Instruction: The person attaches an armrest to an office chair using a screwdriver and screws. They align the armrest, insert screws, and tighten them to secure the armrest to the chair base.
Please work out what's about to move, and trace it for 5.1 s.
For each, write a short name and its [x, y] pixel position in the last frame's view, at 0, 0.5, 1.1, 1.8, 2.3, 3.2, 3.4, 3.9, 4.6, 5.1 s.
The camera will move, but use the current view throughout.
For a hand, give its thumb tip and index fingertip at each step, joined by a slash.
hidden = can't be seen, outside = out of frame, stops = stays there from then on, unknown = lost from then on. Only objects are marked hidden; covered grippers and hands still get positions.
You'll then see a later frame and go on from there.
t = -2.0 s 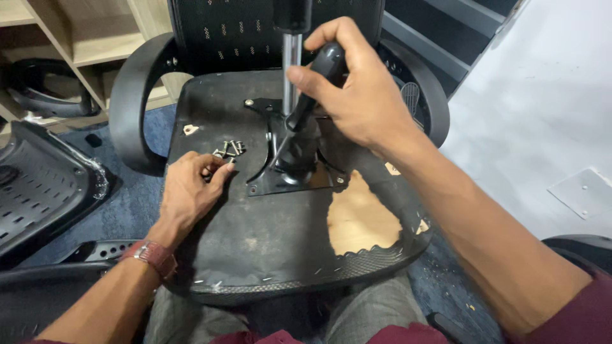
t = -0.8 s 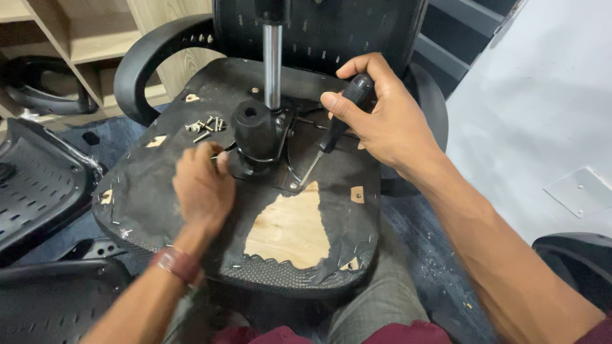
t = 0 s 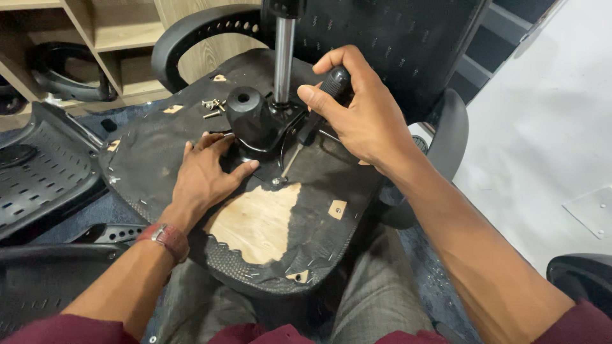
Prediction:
black-handled screwdriver: [313, 122] [296, 117] [297, 118] [285, 116] [273, 113] [278, 117] [290, 119] [274, 123] [278, 110] [286, 121]
black office chair with armrests: [349, 59] [360, 2] stops
left hand: [255, 167]/[234, 137] [254, 164]/[233, 140] [255, 163]/[234, 140] [269, 163]/[275, 155] [271, 157]/[277, 157] [276, 167]/[282, 161] [279, 171]/[284, 167] [271, 167]/[283, 160] [277, 165]/[281, 165] [279, 170]/[284, 167]
right hand: [306, 95]/[323, 79] [283, 91]/[303, 72] [285, 90]/[303, 71] [273, 76]/[298, 69] [262, 86]/[272, 69] [259, 90]/[262, 70] [266, 67]/[328, 97] [270, 115]/[270, 100] [252, 52]/[279, 69] [289, 86]/[260, 81]

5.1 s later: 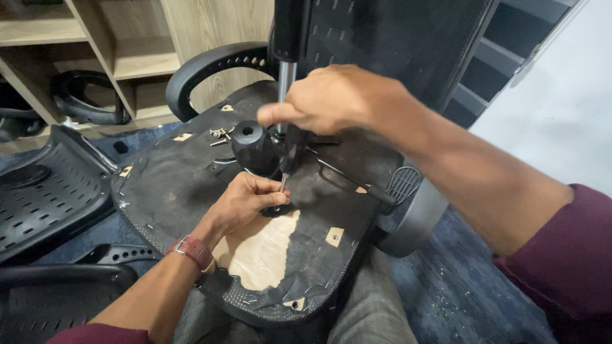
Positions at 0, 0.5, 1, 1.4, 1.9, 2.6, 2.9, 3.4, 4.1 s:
black-handled screwdriver: [292, 153] [285, 158] [281, 164] [283, 154] [282, 154] [281, 154] [286, 157] [283, 158] [279, 152]
left hand: [285, 198]/[289, 195] [295, 194]/[302, 190] [316, 153]/[302, 166] [318, 174]/[294, 168] [312, 178]/[287, 168] [315, 177]/[288, 176] [315, 173]/[291, 176] [308, 167]/[292, 173] [304, 169]/[309, 161]
right hand: [295, 124]/[268, 119] [250, 112]/[282, 108] [243, 140]/[275, 118] [271, 149]/[272, 133] [281, 147]/[275, 137] [280, 143]/[262, 132] [268, 122]/[288, 112] [247, 111]/[291, 94] [261, 120]/[278, 89]

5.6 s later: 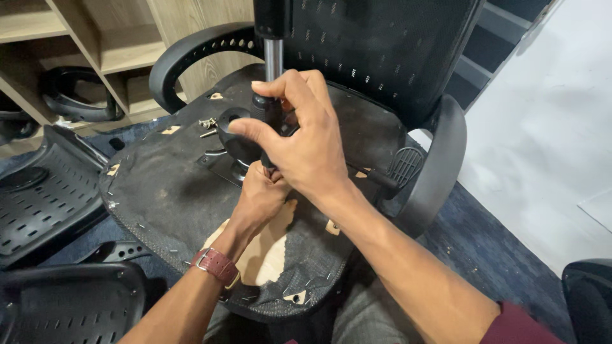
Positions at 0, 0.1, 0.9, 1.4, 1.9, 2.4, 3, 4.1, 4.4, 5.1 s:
black-handled screwdriver: [267, 148] [265, 150] [269, 139] [269, 131] [273, 136] [274, 139] [274, 139] [272, 142] [269, 144] [282, 147]
left hand: [294, 179]/[291, 185] [296, 179]/[290, 184] [282, 203]/[271, 188] [281, 196]/[272, 190] [284, 196]/[270, 194] [287, 199]/[273, 190] [283, 201]/[272, 191] [274, 190]/[278, 177] [273, 193]/[276, 187] [276, 195]/[275, 184]
right hand: [239, 129]/[263, 92] [250, 118]/[262, 86] [243, 138]/[271, 87] [252, 123]/[269, 81] [259, 118]/[272, 78] [256, 115]/[272, 77] [259, 117]/[269, 79] [244, 119]/[275, 91] [239, 92]/[274, 82] [250, 105]/[315, 123]

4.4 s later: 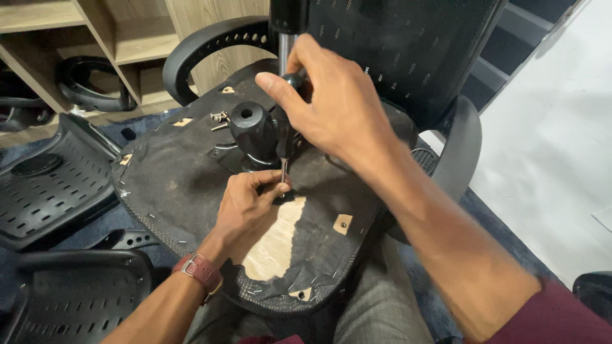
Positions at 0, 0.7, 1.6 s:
black-handled screwdriver: [287, 136] [299, 139] [293, 132]
right hand: [262, 80]/[297, 72] [271, 95]/[335, 117] [271, 81]/[319, 90]

